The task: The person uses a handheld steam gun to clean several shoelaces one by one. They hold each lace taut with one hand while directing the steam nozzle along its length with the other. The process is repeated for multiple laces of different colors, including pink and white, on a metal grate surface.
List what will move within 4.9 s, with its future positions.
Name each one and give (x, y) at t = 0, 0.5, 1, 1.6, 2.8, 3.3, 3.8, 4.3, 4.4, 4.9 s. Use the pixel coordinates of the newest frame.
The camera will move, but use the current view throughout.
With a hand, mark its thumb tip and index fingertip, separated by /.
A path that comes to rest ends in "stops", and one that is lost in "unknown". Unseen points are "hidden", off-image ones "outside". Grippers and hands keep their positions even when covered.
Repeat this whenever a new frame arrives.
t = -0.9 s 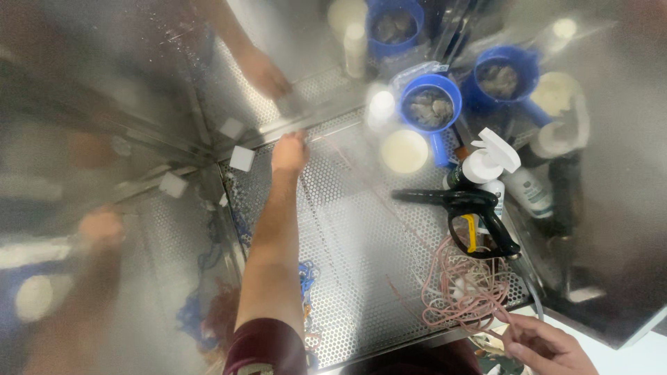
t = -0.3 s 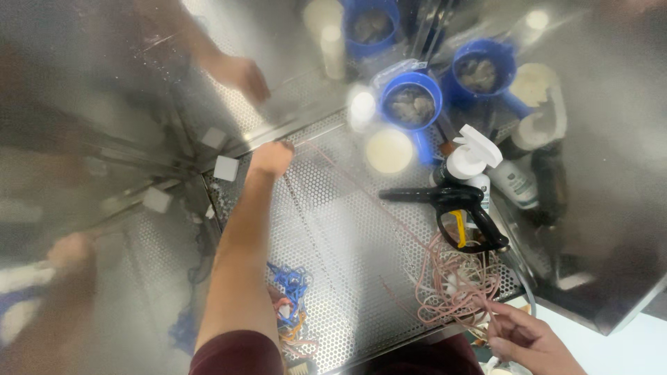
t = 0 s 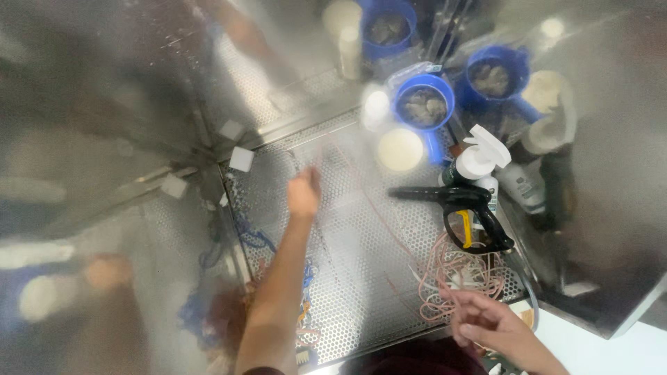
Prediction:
pink shoelace: (396, 237) (370, 236) (336, 289) hidden hidden hidden hidden hidden hidden hidden
cream-bristled scrub brush: hidden hidden hidden hidden outside outside (79, 362) (90, 349) (94, 362) outside
left hand: (316, 174)/(315, 175) (397, 308)/(401, 306) outside outside outside outside outside outside outside outside
right hand: (461, 329)/(443, 293) (383, 266)/(375, 256) (338, 343)/(340, 330) outside outside outside outside/(64, 341) (81, 370)/(90, 326) outside/(101, 338) outside

